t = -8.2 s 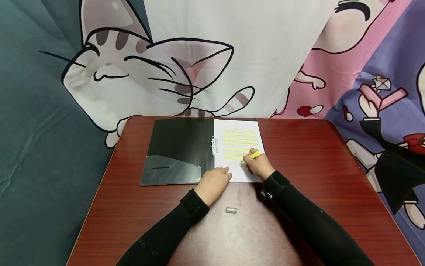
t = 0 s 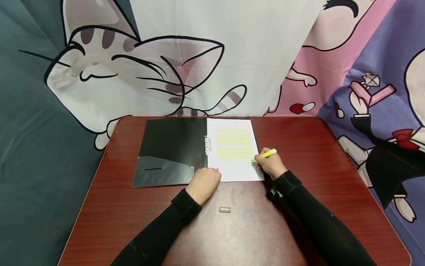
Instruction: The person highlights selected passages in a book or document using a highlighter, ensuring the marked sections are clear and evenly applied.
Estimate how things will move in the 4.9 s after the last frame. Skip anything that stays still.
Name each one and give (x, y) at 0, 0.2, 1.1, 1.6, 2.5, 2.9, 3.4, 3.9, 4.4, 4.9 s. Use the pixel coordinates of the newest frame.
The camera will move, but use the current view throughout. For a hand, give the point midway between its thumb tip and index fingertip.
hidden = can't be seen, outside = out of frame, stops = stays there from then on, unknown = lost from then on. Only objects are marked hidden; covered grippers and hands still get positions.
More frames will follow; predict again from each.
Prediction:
yellow highlighter: (265, 155) (265, 156) (267, 156) (268, 157) (235, 155) (228, 156) stops
right hand: (253, 159) (253, 159) (255, 159) (255, 160) (224, 159) (218, 160) stops

